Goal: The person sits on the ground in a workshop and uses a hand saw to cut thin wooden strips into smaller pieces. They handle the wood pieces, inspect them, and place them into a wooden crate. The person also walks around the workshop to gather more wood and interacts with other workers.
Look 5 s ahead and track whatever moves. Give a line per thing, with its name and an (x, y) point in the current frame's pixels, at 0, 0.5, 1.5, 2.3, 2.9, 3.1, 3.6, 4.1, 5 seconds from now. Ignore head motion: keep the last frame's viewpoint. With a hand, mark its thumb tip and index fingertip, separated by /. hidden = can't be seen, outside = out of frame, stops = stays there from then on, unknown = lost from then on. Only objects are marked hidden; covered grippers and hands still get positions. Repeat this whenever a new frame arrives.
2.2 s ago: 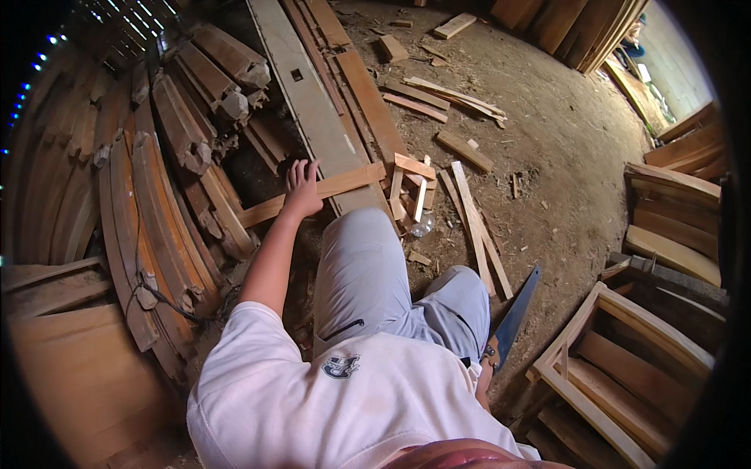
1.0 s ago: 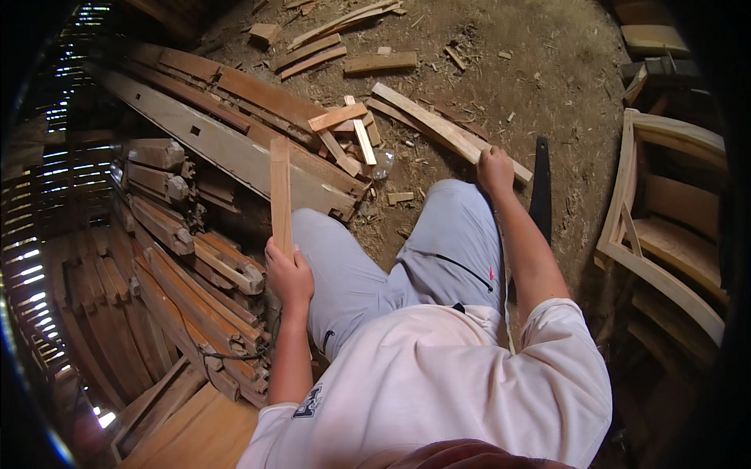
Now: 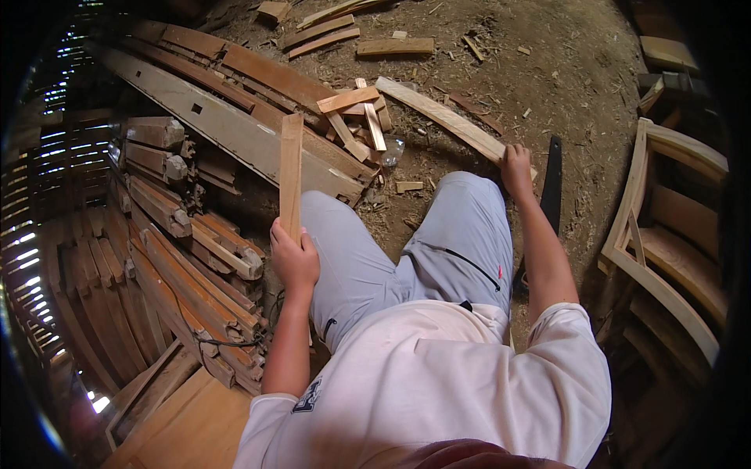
orange-brown wooden strip: (290, 188) (293, 183) (265, 179) (72, 331) hidden hidden outside outside outside
pair of long wooden strips: (455, 122) (453, 123) (439, 59) (249, 275) (454, 393) (583, 458) outside outside outside
left hand: (302, 230)/(281, 219) (305, 227)/(283, 216) (249, 155)/(275, 134) (49, 273)/(114, 290) unknown
right hand: (507, 158)/(507, 151) (502, 162)/(502, 157) (409, 221)/(406, 218) outside outside outside outside outside outside

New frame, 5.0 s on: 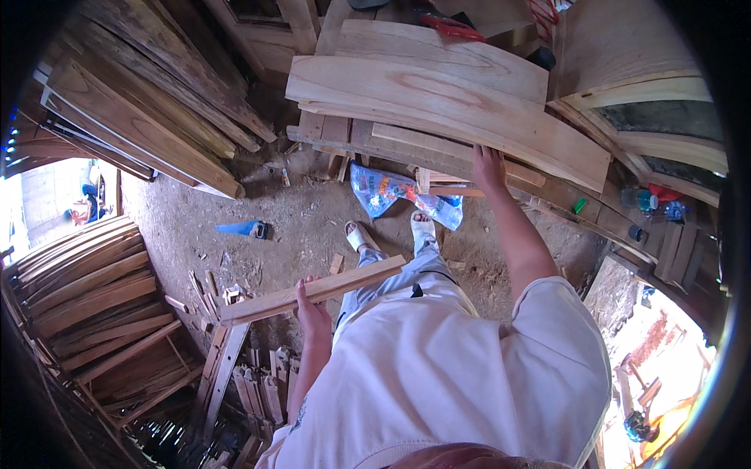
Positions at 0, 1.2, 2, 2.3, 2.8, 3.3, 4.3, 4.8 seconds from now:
orange-brown wooden strip: (312, 292) (334, 285) (381, 228) (381, 229) (364, 249) (366, 277) (509, 236) (490, 187)
pair of long wooden strips: (315, 299) (336, 291) (387, 222) (385, 224) (365, 243) (367, 273) (512, 234) (491, 183)
pale planed wooden strips: (458, 150) (449, 164) (392, 215) (379, 219) (356, 239) (355, 269) (506, 227) (482, 178)
left hand: (300, 285)/(304, 281) (316, 279)/(320, 270) (381, 215)/(389, 202) (370, 223)/(379, 212) (361, 234)/(365, 226) (352, 260)/(362, 258) (420, 263)/(422, 275) (475, 249)/(466, 250)
right hand: (479, 160)/(477, 143) (465, 171)/(464, 158) (427, 235)/(430, 219) (416, 236)/(420, 221) (396, 250)/(393, 230) (388, 277)/(376, 262) (506, 246)/(519, 234) (492, 197)/(494, 180)

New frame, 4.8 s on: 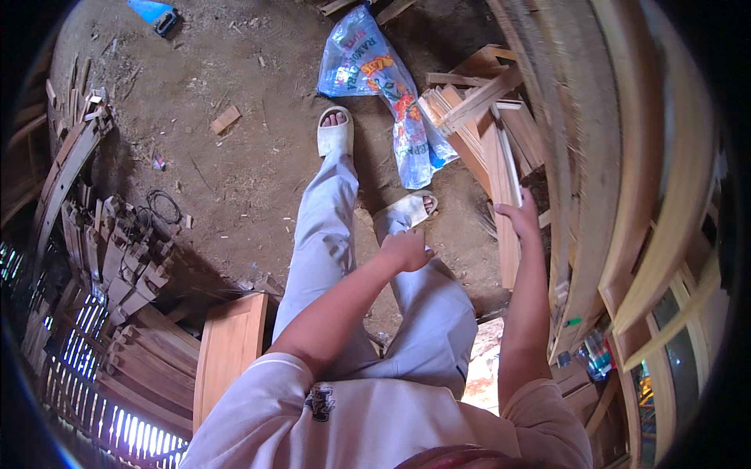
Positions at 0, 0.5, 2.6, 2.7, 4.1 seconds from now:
orange-brown wooden strip: (505, 193) (498, 131) (490, 133) (488, 133) (489, 140)
pair of long wooden strips: (509, 191) (502, 131) (494, 132) (493, 132) (496, 139)
pale planed wooden strips: (514, 182) (505, 128) (500, 129) stops
right hand: (498, 208)/(514, 191) (508, 158)/(513, 139) (497, 137)/(512, 118) (496, 136)/(510, 116) (514, 138)/(510, 122)

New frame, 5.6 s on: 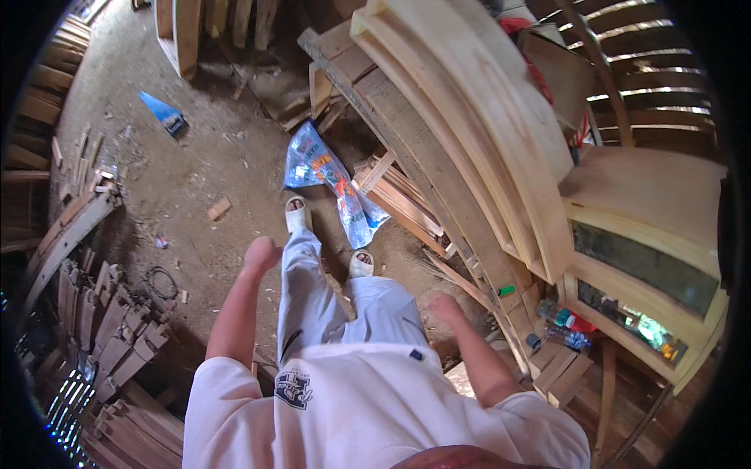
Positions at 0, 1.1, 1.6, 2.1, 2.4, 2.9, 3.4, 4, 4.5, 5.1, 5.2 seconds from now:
left hand: (279, 251)/(271, 252) (219, 304)/(227, 312) (161, 269)/(171, 278) (153, 246)/(168, 249) (133, 225)/(144, 228) (70, 213)/(75, 214) (87, 185)/(98, 184) (75, 176)/(80, 174) (61, 170)/(66, 170) (77, 116)/(83, 117) (77, 110)/(84, 112)
right hand: (426, 304)/(431, 300) (372, 180)/(375, 183) (313, 110)/(321, 113) (111, 49)/(115, 50) (134, 68)/(139, 67) (123, 54)/(127, 53) (74, 65)/(77, 65) (85, 58)/(90, 54) (68, 85)/(72, 82) (100, 132)/(101, 130) (99, 141)/(101, 140)

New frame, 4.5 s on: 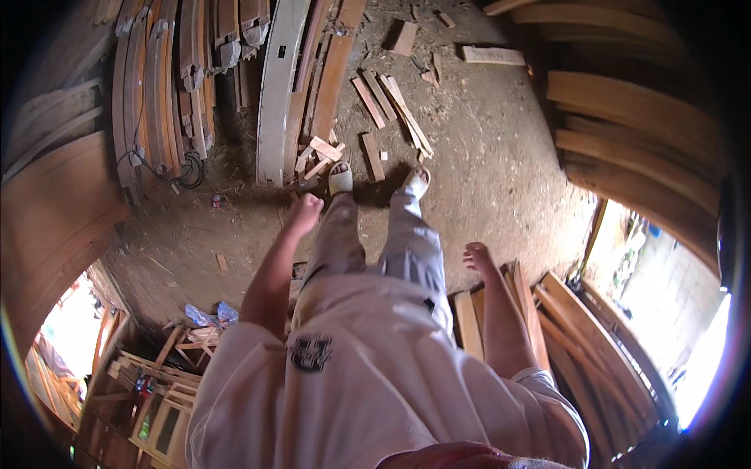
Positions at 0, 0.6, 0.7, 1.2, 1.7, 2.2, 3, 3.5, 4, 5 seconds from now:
short pinkish wooden strip: (368, 102) (368, 102) (368, 102) (368, 102) (370, 100) (376, 108) (380, 174) (387, 179) (388, 174) (369, 211)
long thin pale wooden strip: (408, 114) (408, 114) (408, 114) (408, 114) (408, 114) (408, 114) (408, 114) (409, 113) (417, 114) (402, 203)
left hand: (322, 202)/(317, 206) (407, 220)/(398, 220) (414, 225)/(403, 226) (413, 225)/(403, 224) (405, 226)/(396, 223) (409, 225)/(398, 225) (383, 205)/(383, 204) (387, 210)/(385, 205) (398, 202)/(396, 204) (379, 228)/(372, 234)
right hand: (464, 245)/(464, 247) (416, 156)/(420, 156) (408, 147)/(411, 146) (379, 122)/(385, 117) (385, 114)/(389, 113) (387, 137)/(397, 134) (418, 142)/(424, 135) (421, 132)/(425, 131) (425, 138)/(432, 138) (414, 240)/(419, 238)

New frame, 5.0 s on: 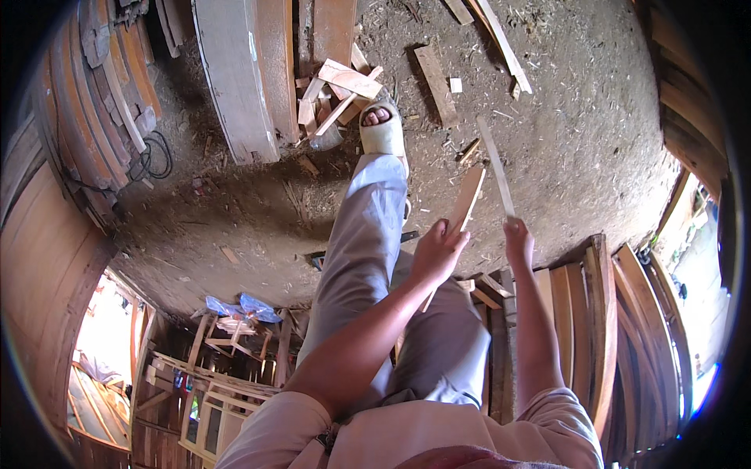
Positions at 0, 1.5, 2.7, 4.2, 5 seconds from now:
hand saw with blue blade: (317, 259) hidden hidden (377, 235) hidden
short pinkish wooden strip: (460, 217) (320, 44) (327, 78) (323, 74) (311, 94)
long thin pale wooden strip: (498, 174) (388, 70) hidden (325, 85) (321, 115)
left hand: (468, 231)/(451, 236) (324, 62)/(321, 53) (327, 85)/(333, 83) (365, 91)/(354, 98) (343, 112)/(343, 111)
right hand: (505, 225)/(511, 220) (387, 53)/(392, 52) (481, 71)/(484, 60) (349, 238)/(350, 238) (379, 237)/(376, 238)

